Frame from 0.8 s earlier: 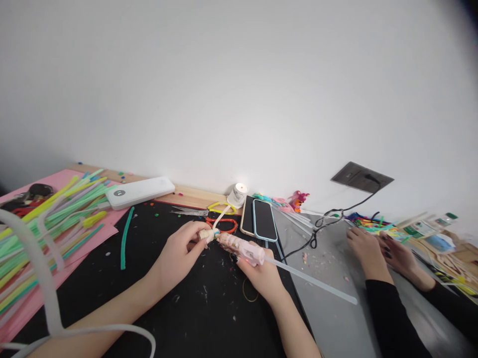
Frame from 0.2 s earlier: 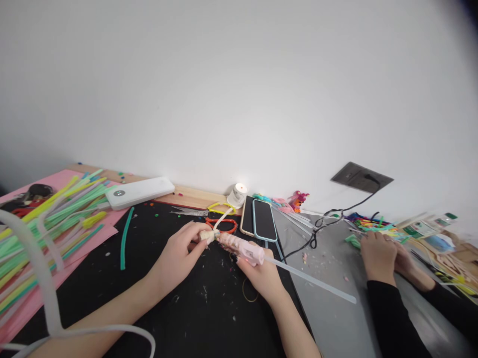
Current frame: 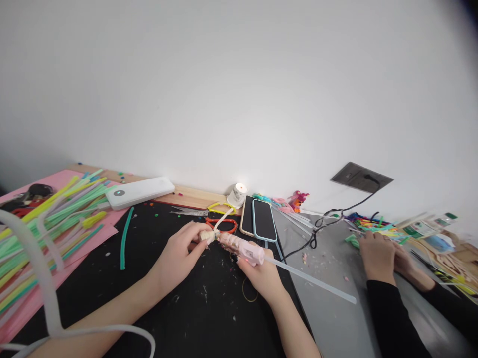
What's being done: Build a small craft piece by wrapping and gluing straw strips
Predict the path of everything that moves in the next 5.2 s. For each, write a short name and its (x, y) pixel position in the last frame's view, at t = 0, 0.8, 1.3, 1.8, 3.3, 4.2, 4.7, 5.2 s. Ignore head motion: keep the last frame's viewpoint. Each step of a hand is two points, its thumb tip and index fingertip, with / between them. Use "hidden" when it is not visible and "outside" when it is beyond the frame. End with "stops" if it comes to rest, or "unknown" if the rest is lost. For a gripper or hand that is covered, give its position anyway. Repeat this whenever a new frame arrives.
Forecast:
pink hot glue gun: (245, 249) (246, 248) (247, 250) (244, 249) (241, 251) (256, 244) (292, 240) (292, 238)
left hand: (209, 239)/(215, 234) (209, 239)/(215, 236) (209, 239)/(215, 236) (207, 237)/(213, 232) (209, 231)/(207, 228) (201, 230)/(203, 225) (203, 229)/(205, 226) (209, 232)/(208, 231)
right hand: (238, 257)/(237, 257) (240, 257)/(239, 258) (240, 257)/(246, 264) (240, 257)/(246, 265) (238, 259)/(241, 265) (251, 248)/(250, 249) (292, 251)/(293, 242) (304, 249)/(297, 240)

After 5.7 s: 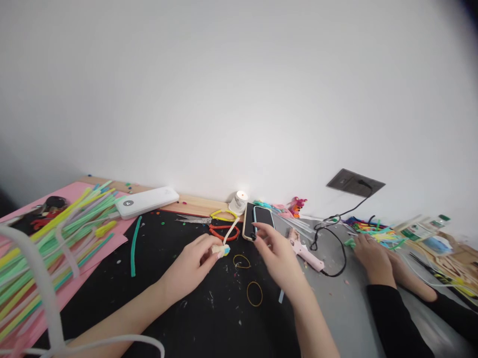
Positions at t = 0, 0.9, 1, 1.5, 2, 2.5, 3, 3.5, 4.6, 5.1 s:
small cream wrapped straw craft piece: (221, 250) (215, 241) (214, 241) (214, 240) (211, 237) (212, 236) (209, 236) (210, 236) (213, 239) (212, 240)
left hand: (220, 251)/(225, 251) (215, 243)/(219, 239) (214, 243)/(218, 240) (211, 243)/(218, 238) (209, 239)/(213, 232) (211, 236)/(211, 231) (211, 236)/(212, 231) (211, 235)/(211, 230) stops
right hand: (258, 235)/(253, 225) (237, 241)/(227, 236) (235, 242)/(227, 238) (238, 238)/(236, 237) (229, 246)/(228, 253) (226, 249)/(226, 257) (225, 249)/(223, 259) (224, 250)/(222, 260) (223, 246)/(223, 253) (223, 247)/(223, 252)

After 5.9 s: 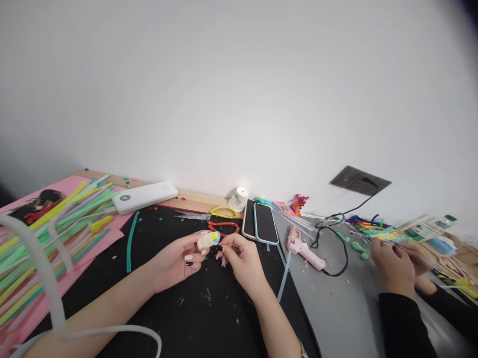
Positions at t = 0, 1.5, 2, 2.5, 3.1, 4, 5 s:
small cream wrapped straw craft piece: (208, 240) (207, 250) (206, 251) (208, 251) (215, 246) stops
left hand: (206, 235)/(209, 238) (208, 239)/(214, 237) (208, 240)/(214, 240) (210, 233)/(216, 247) (217, 248)/(219, 240) (216, 245)/(217, 242) (217, 249)/(219, 248)
right hand: (222, 246)/(221, 250) (216, 254)/(217, 242) (214, 258)/(208, 248) (216, 255)/(216, 249) (222, 249)/(222, 244) (223, 249)/(222, 238) (253, 227)/(247, 233)

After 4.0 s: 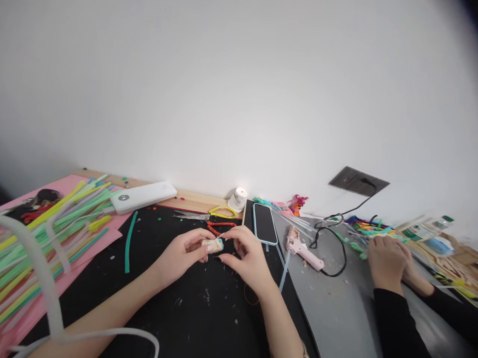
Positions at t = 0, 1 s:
right hand: (223, 250)/(222, 239) (253, 228)/(246, 233)

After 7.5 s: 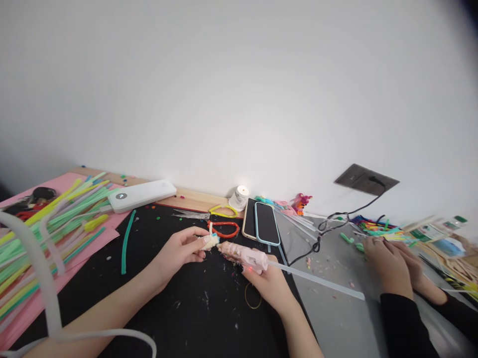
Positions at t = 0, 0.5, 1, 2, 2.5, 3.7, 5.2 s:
pink hot glue gun: (246, 257) (247, 257) (250, 254) (296, 245) (303, 253) stops
left hand: (211, 238)/(211, 237) (210, 238)/(210, 235) (209, 234)/(210, 232) (214, 244)/(215, 240) (214, 250)/(220, 248) (215, 244)/(216, 243) (212, 238)/(210, 238)
right hand: (243, 266)/(235, 259) (244, 265)/(241, 267) (248, 262)/(249, 267) (304, 246)/(295, 235) (229, 241)/(217, 238) (227, 250)/(215, 249) (225, 250)/(216, 245)

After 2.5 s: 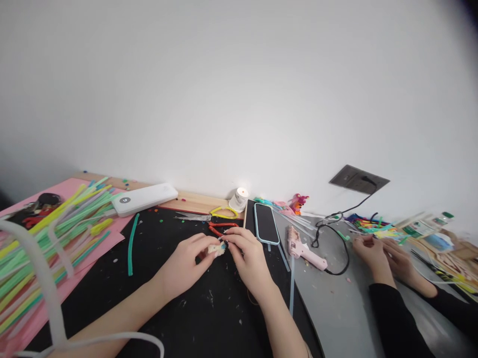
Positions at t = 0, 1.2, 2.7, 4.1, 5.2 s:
left hand: (217, 250)/(223, 248) (218, 244)/(219, 243) (215, 238)/(213, 238) (218, 245)/(218, 244) (218, 245)/(216, 242)
right hand: (232, 241)/(220, 238) (230, 249)/(218, 249) (228, 249)/(219, 245) (227, 252)/(225, 237) (228, 251)/(225, 238)

